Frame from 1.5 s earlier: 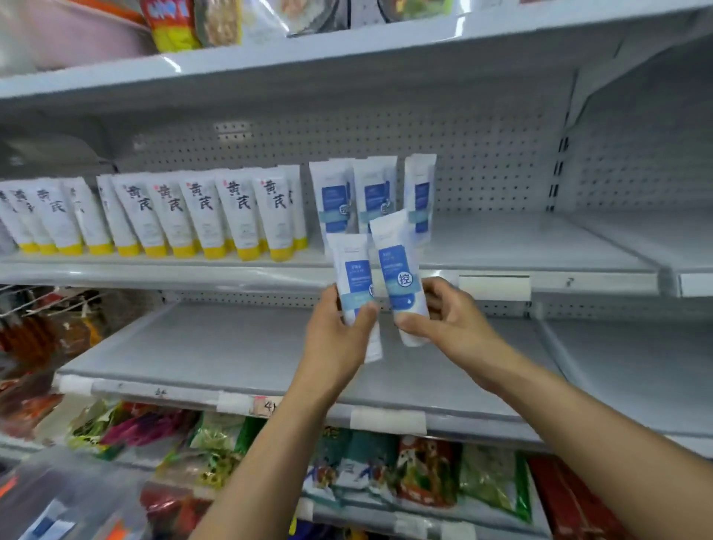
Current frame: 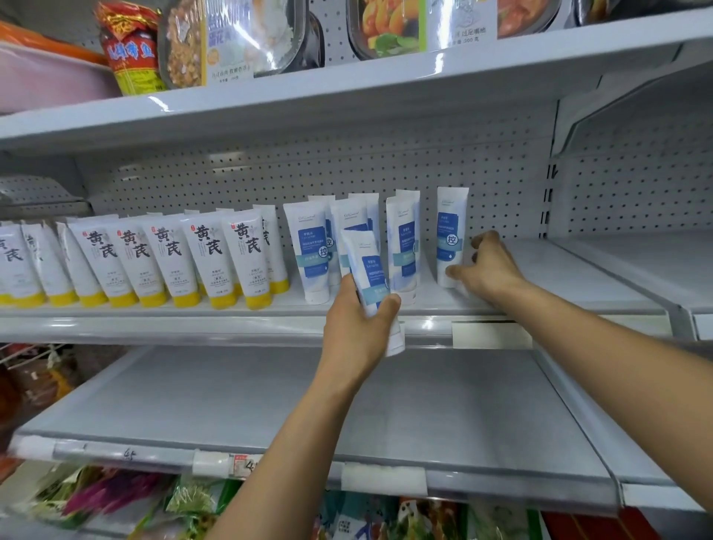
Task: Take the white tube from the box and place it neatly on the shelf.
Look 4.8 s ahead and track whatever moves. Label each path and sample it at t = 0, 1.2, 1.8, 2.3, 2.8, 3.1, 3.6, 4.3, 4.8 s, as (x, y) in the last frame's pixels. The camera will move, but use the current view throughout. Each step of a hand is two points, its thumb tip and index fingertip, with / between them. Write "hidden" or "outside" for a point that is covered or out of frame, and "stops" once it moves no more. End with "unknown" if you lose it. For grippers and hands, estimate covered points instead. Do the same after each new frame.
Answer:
white tube with blue label: (371, 285) (453, 248) stops
left hand: (396, 293)/(380, 270) (405, 315)/(396, 303) (405, 318)/(397, 305) (323, 417)/(314, 396) outside outside outside outside outside
right hand: (447, 269)/(472, 243) (438, 287)/(445, 264) (444, 292)/(457, 263) (364, 406)/(357, 368) (89, 528)/(105, 509) outside outside outside outside

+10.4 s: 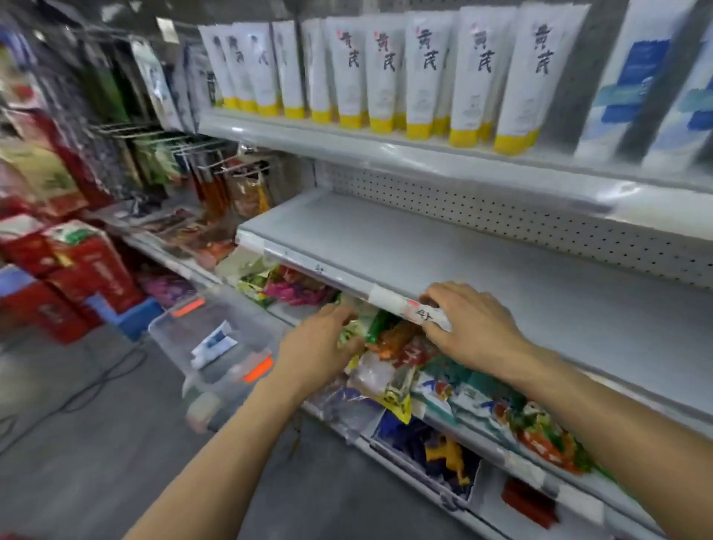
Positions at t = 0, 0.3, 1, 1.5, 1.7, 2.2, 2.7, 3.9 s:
white tube with blue label: (215, 352) (215, 352) (215, 352) (215, 352) (229, 356) (226, 331) (253, 281) outside
white tube with blue label: (212, 338) (212, 338) (212, 338) (220, 339) (221, 356) (211, 333) (234, 291) outside
left hand: (362, 336)/(357, 314) (208, 326)/(210, 317) (192, 326)/(190, 328) (218, 344)/(208, 346) (232, 350)/(224, 364) (218, 327)/(222, 334) (241, 291)/(249, 288) outside
right hand: (420, 314)/(417, 292) (249, 314)/(252, 308) (212, 334)/(207, 333) (217, 357)/(218, 362) (214, 361)/(223, 369) (214, 335)/(220, 340) (249, 288)/(248, 290) outside

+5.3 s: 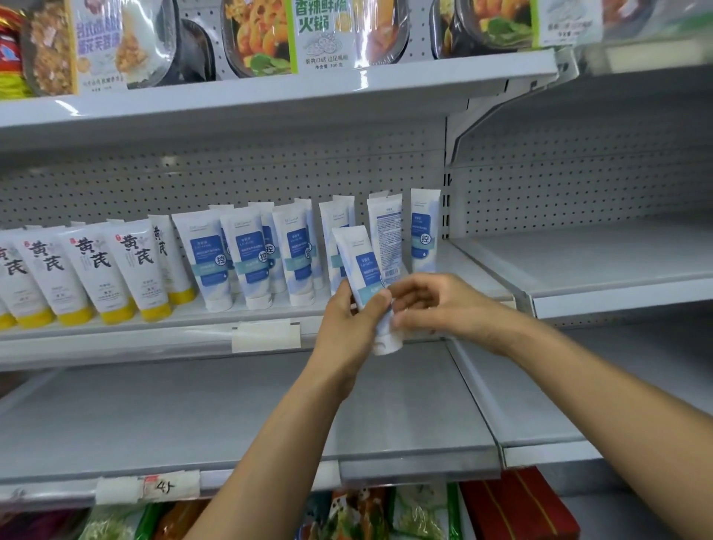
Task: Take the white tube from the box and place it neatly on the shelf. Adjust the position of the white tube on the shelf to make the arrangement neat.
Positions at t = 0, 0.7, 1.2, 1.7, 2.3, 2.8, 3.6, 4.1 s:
white tube with blue label: (423, 232) (423, 232) (423, 232) (423, 232) (418, 220) (418, 218) stops
white tube with blue label: (367, 287) (434, 240) (432, 246) stops
left hand: (385, 290)/(382, 270) (387, 262)/(382, 241) (354, 159)/(364, 152) (392, 160)/(370, 183) (400, 203)/(371, 205) (391, 206)/(391, 204) (392, 209)/(391, 209) (393, 210)/(395, 208)
right hand: (389, 323)/(385, 298) (415, 281)/(428, 250) (454, 205)/(459, 216) (401, 184)/(429, 197) (418, 205)/(427, 207) (415, 202)/(419, 205) (416, 209)/(421, 206) (415, 210)/(421, 209)

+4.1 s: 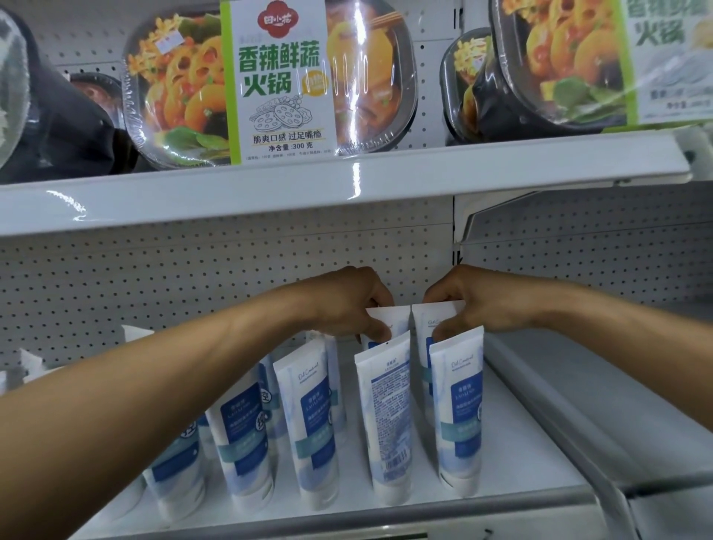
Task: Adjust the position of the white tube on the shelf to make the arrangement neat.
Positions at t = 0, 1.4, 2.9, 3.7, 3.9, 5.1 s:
white tube with blue label: (389, 334) hidden hidden (375, 342) (375, 342) (366, 359)
white tube with blue label: (388, 419) (393, 429) (400, 404) stops
white tube with blue label: (459, 411) (459, 411) (457, 393) stops
left hand: (395, 335)/(396, 329) (382, 386)/(418, 371) (409, 377)/(404, 359) (380, 269)/(387, 275) (306, 297)/(340, 287) (332, 341)/(329, 334)
right hand: (427, 337)/(434, 333) (450, 375)/(449, 351) (453, 367)/(447, 352) (439, 309)/(438, 301) (402, 288)/(395, 283) (365, 335)/(364, 333)

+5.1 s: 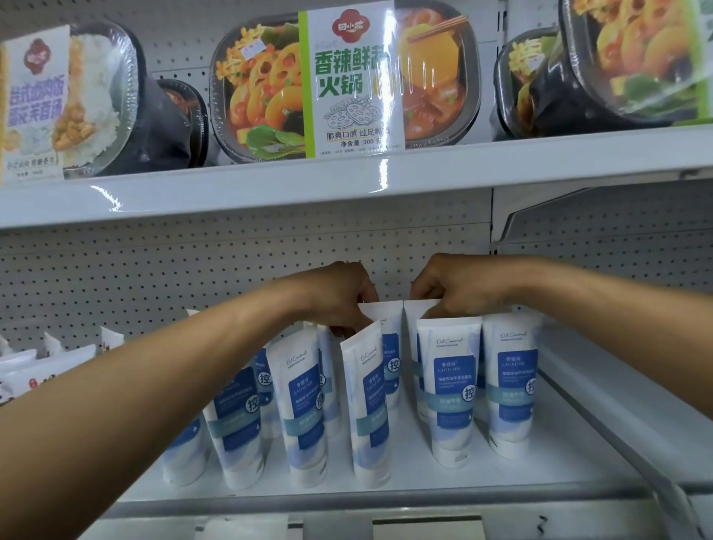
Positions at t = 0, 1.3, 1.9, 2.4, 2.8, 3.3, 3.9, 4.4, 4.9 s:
white tube with blue label: (384, 354) (387, 327) (387, 327) (387, 327) (387, 327) (322, 348) (336, 350) (346, 351) (330, 358)
white tube with blue label: (368, 403) (384, 390) stops
white tube with blue label: (328, 373) (328, 373) (328, 373) (328, 373) (310, 346) (319, 355) (323, 356) (330, 357) (306, 360)
left hand: (381, 330)/(376, 324) (391, 358)/(389, 347) (392, 364)/(392, 344) (327, 270)/(344, 270) (309, 331)/(339, 313) (333, 330)/(332, 329) (332, 330)/(333, 328) (334, 330)/(334, 325) (335, 316)/(305, 323)
right hand: (415, 325)/(413, 323) (426, 361)/(421, 344) (425, 370)/(421, 347) (402, 298)/(402, 295) (366, 311)/(355, 299) (359, 326)/(356, 326) (358, 327)/(357, 329) (356, 326)/(355, 329) (338, 312)/(346, 310)

